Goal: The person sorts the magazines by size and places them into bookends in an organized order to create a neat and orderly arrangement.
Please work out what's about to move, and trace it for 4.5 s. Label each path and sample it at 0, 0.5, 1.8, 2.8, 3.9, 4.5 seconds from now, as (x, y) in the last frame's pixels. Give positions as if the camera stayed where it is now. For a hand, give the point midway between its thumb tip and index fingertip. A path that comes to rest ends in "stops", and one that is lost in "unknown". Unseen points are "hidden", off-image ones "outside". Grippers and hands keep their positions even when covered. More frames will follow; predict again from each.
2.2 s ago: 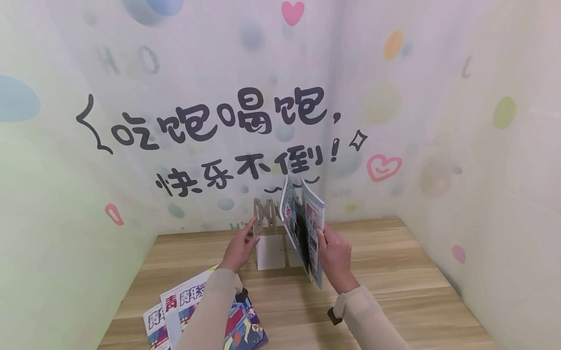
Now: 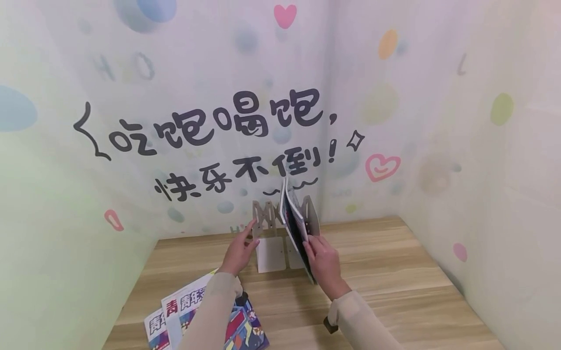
right hand: (304, 240) (300, 242) (302, 237) (310, 227) (312, 220) (313, 220)

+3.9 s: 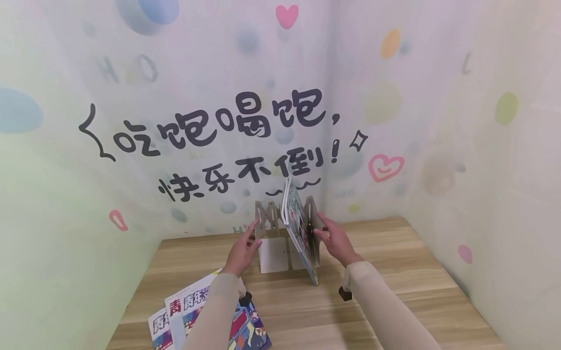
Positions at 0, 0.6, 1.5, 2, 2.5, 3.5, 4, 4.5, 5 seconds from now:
left hand: (259, 229) (259, 229) (259, 228) (254, 228) (251, 235) (232, 258) (220, 268) (214, 275) (207, 283)

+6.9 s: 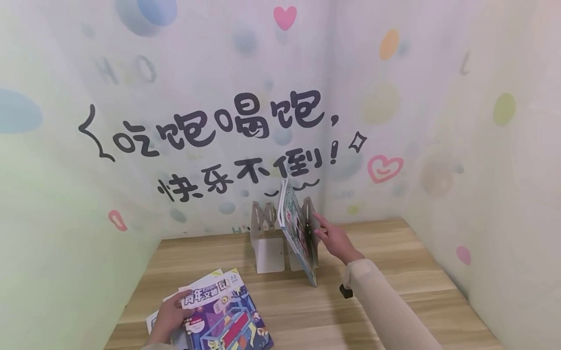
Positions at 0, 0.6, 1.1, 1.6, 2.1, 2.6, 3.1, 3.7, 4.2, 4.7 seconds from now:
purple-covered magazine: (224, 315) (228, 312) (230, 309) (239, 308) (249, 301) (258, 293) (266, 285) (269, 274) (271, 264) (271, 255)
left hand: (192, 301) (197, 290) (201, 286) (211, 283) (220, 276) (231, 269) (239, 259) (243, 250) (248, 247) (249, 246)

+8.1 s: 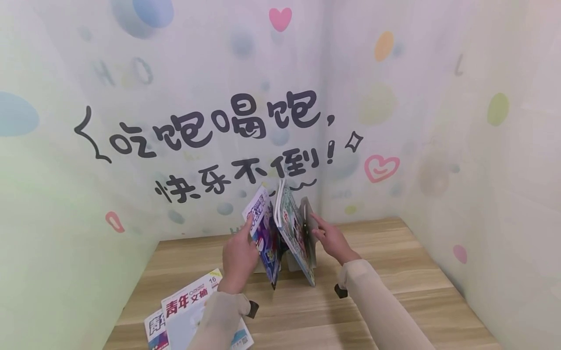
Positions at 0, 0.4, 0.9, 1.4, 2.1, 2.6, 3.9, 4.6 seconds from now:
left hand: (251, 228) (250, 226) (255, 228) (260, 231) (262, 231) (263, 232) (265, 239) (249, 249)

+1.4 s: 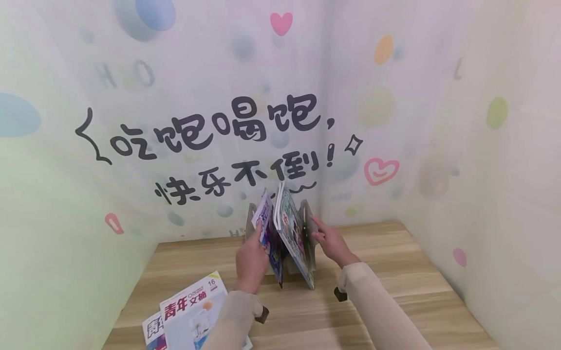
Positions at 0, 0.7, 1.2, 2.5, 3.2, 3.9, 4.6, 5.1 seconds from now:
left hand: (260, 234) (262, 233) (263, 235) (264, 241) (249, 252) (229, 269) (202, 291) (192, 301)

